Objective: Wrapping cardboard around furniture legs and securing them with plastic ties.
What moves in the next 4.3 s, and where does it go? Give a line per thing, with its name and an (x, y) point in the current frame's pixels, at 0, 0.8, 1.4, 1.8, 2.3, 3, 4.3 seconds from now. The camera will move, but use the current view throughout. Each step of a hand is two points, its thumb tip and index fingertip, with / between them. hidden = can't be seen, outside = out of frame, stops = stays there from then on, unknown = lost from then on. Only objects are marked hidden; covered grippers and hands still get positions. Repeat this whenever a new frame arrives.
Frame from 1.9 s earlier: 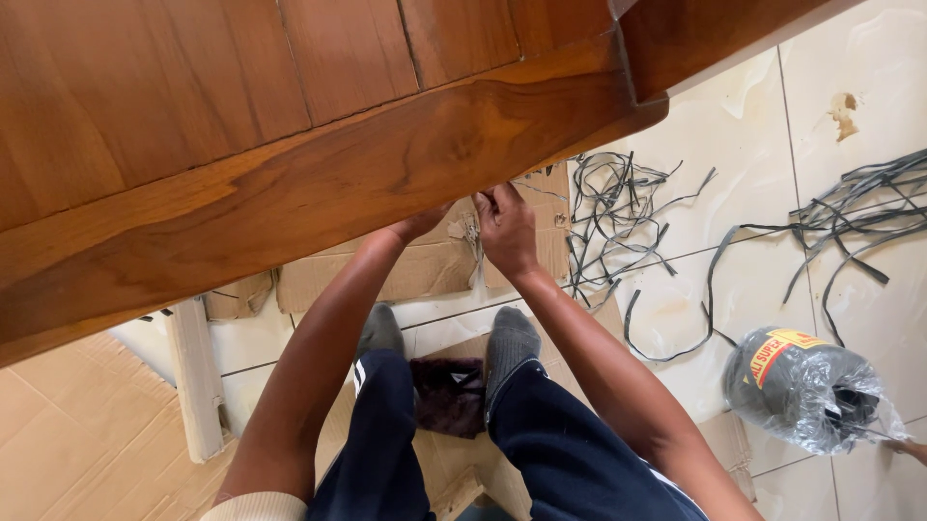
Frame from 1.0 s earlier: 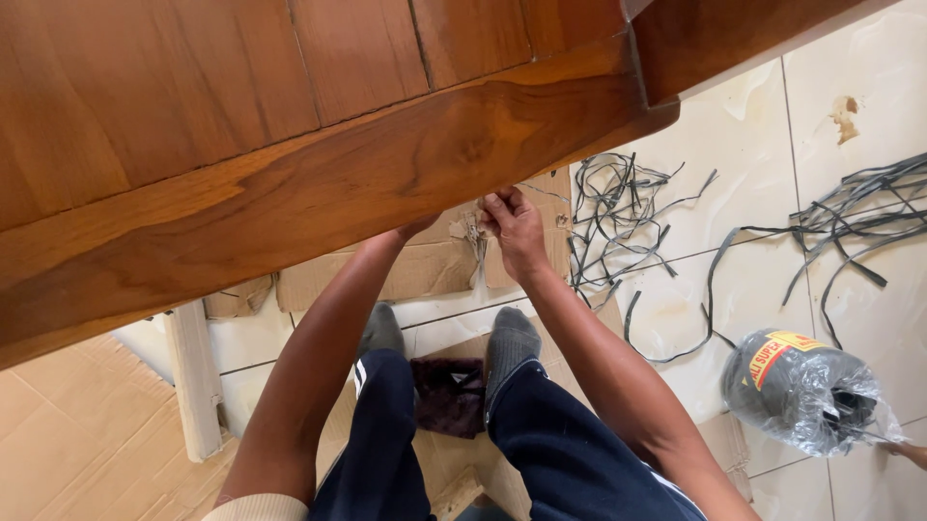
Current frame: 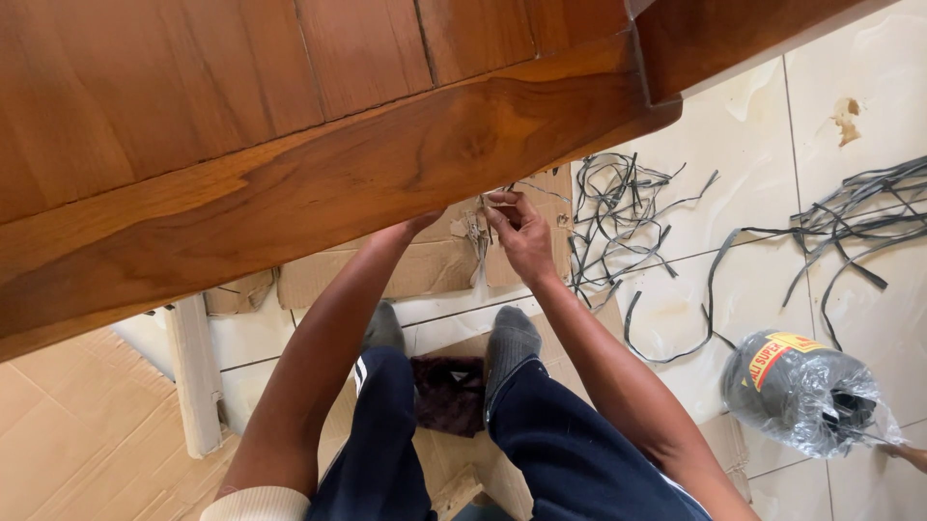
left hand: (457, 182)/(444, 144) (461, 193)/(455, 162) (459, 194)/(447, 156) (459, 191)/(445, 155) (456, 193)/(444, 156) (456, 197)/(441, 158) (457, 184)/(455, 166)
right hand: (490, 210)/(490, 198) (476, 208)/(471, 197) (491, 193)/(491, 174) (484, 189)/(498, 177) (482, 195)/(482, 185) (481, 189)/(477, 196) (483, 208)/(481, 207)

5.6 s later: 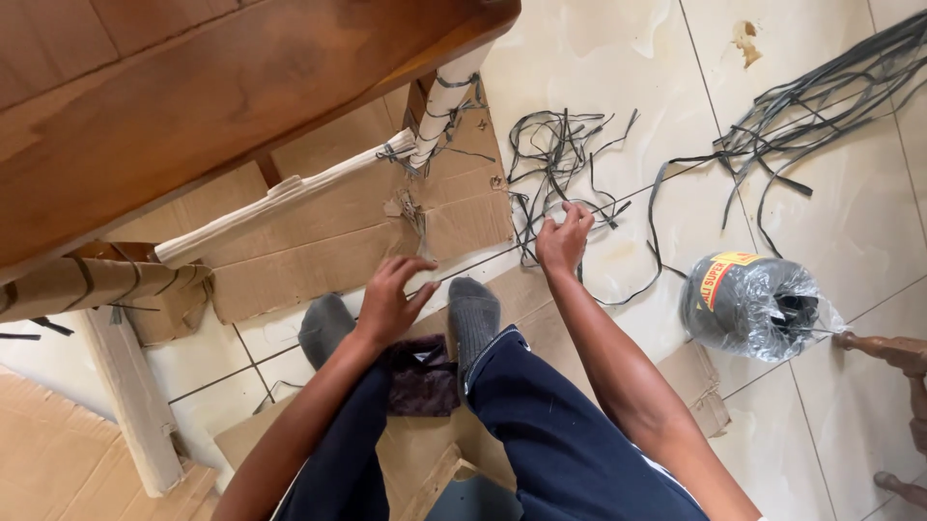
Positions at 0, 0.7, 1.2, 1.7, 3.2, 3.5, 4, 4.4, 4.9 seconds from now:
dark grey plastic tie: (558, 211) (529, 200) (426, 262) (391, 254) (361, 253) (394, 250) (369, 239) (371, 245) (344, 198)
left hand: (435, 283)/(430, 267) (430, 296)/(428, 284) (416, 265)/(414, 247) (349, 250)/(355, 250) (323, 223)/(319, 222) (313, 195)/(306, 189) (316, 188)/(309, 182) (343, 189)/(332, 185) (339, 191)/(326, 180)
right hand: (549, 217)/(564, 205) (535, 203)/(537, 203) (430, 270)/(424, 265) (442, 256)/(445, 236) (382, 268)/(383, 272) (386, 242)/(381, 243) (351, 204)/(344, 199) (356, 208)/(347, 206) (348, 200)/(351, 212)

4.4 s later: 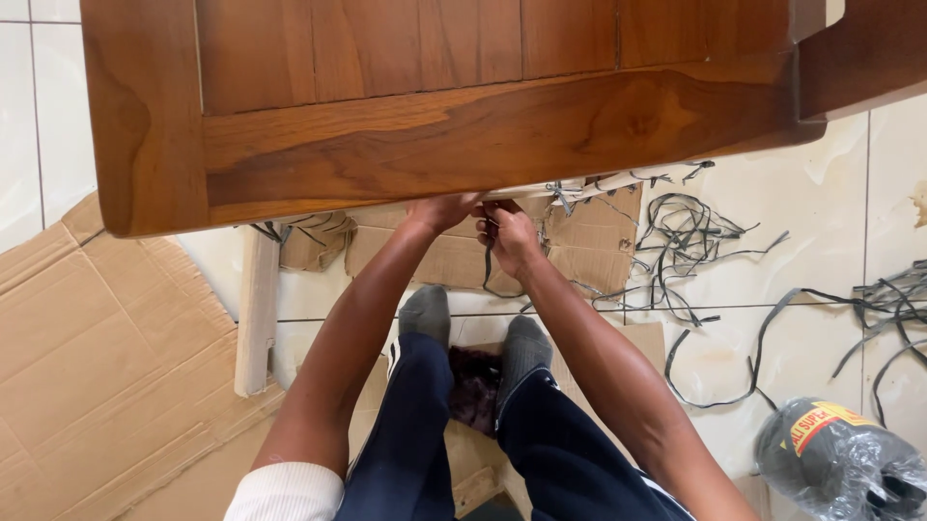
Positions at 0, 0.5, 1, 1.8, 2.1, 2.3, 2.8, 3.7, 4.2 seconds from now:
dark grey plastic tie: (488, 243) (490, 193) (490, 200) (489, 196) (488, 199) (484, 209) (492, 214) (485, 204) (486, 197)
right hand: (490, 205)/(482, 200) (500, 197)/(494, 209) (495, 162)/(497, 138) (489, 219)/(500, 201) (485, 212)/(480, 200) (482, 222)/(478, 226) (501, 191)/(494, 198) (503, 169)/(499, 173) (508, 214)/(502, 214)

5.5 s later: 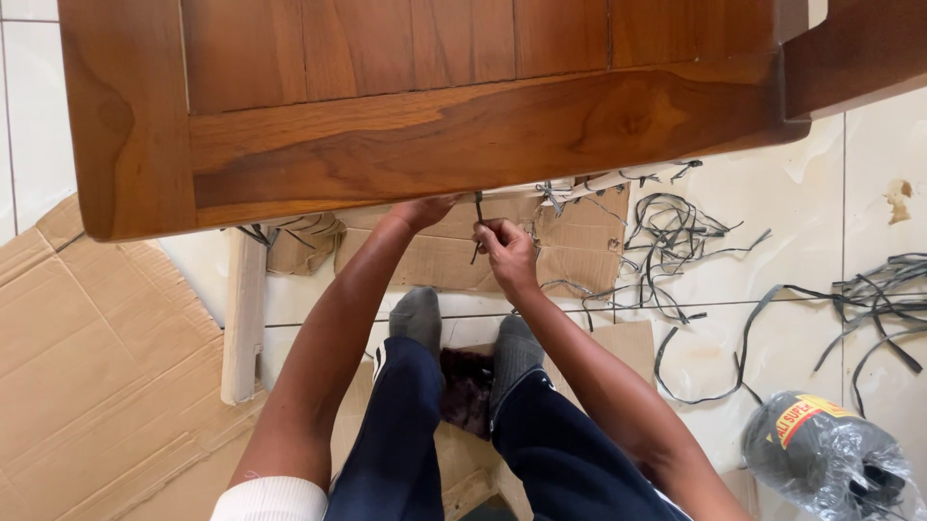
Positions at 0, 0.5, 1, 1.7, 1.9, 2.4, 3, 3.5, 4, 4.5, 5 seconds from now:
right hand: (480, 227)/(475, 229) (484, 229)/(480, 223) (484, 211)/(480, 206) (483, 233)/(469, 232) (487, 232)/(473, 232) (487, 225)/(490, 212) (482, 203)/(482, 198) (490, 185)/(497, 184) (481, 196)/(485, 199) (495, 190)/(488, 198) (488, 200)/(487, 201)

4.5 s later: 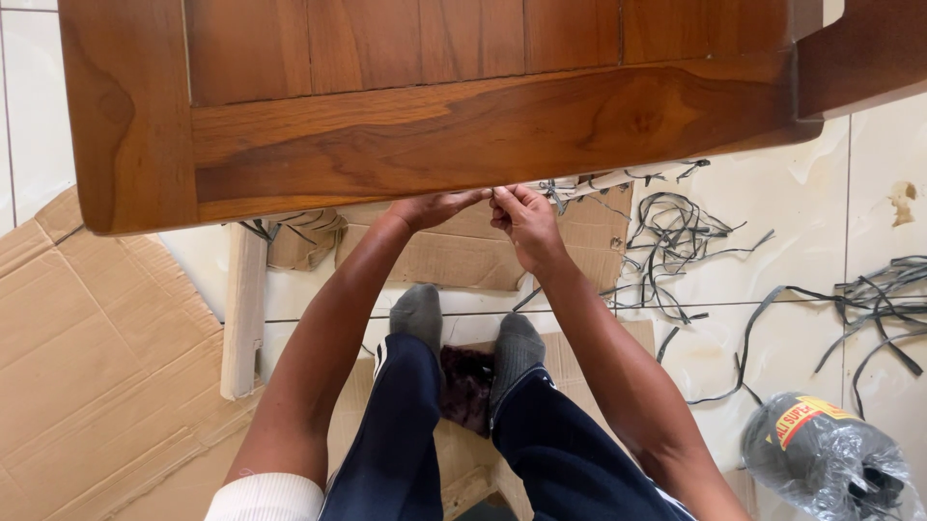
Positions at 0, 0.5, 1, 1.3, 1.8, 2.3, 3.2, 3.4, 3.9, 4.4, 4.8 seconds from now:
left hand: (486, 193)/(487, 182) (468, 183)/(465, 180) (455, 180)/(455, 180) (450, 180)/(452, 177) (469, 181)/(471, 172) (479, 184)/(479, 186) (473, 191)/(469, 181) (473, 191)/(469, 181) (473, 191)/(470, 181) (478, 186)/(476, 175) (479, 187)/(476, 183)
right hand: (501, 188)/(494, 196) (494, 199)/(493, 200) (494, 210)/(494, 213) (494, 213)/(494, 217) (496, 191)/(488, 189) (485, 187)/(483, 185) (488, 186)/(493, 184) (488, 187)/(492, 186) (486, 189)/(489, 184) (485, 192)/(482, 192) (483, 194)/(478, 193)

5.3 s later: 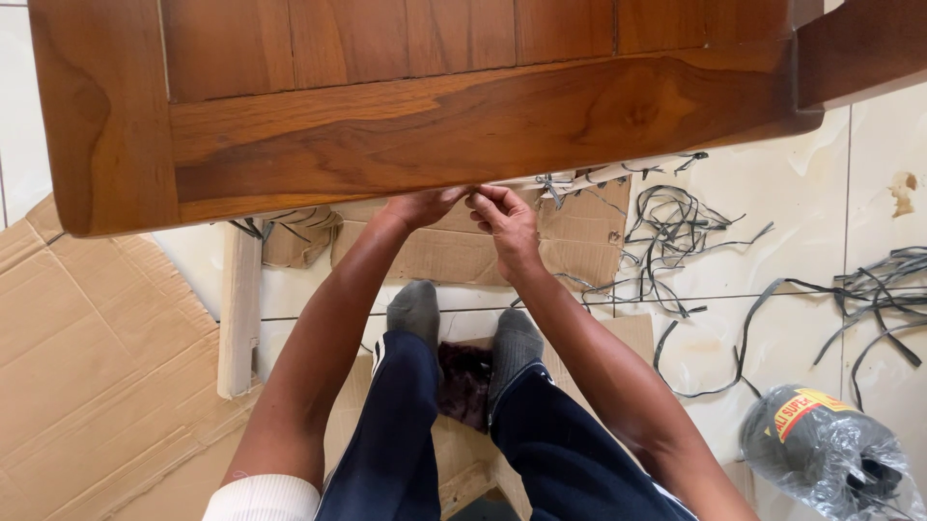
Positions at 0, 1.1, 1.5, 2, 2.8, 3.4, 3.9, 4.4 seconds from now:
dark grey plastic tie: (474, 190) (482, 197) (500, 179) stops
dark grey plastic tie: hidden hidden hidden (624, 280) (624, 279) (561, 275) (499, 252) (480, 253)
left hand: (475, 183)/(470, 181) (475, 178)/(469, 171) (489, 187)/(467, 173) (553, 287)/(561, 270) (556, 321)/(561, 313) (555, 284)/(557, 260) (442, 202)/(442, 189) (444, 164)/(434, 155)
right hand: (478, 196)/(476, 190) (484, 224)/(484, 227) (523, 244)/(523, 246) (636, 273)/(637, 273) (634, 278)/(634, 277) (570, 283)/(575, 280) (508, 267)/(509, 270) (471, 221)/(466, 218)

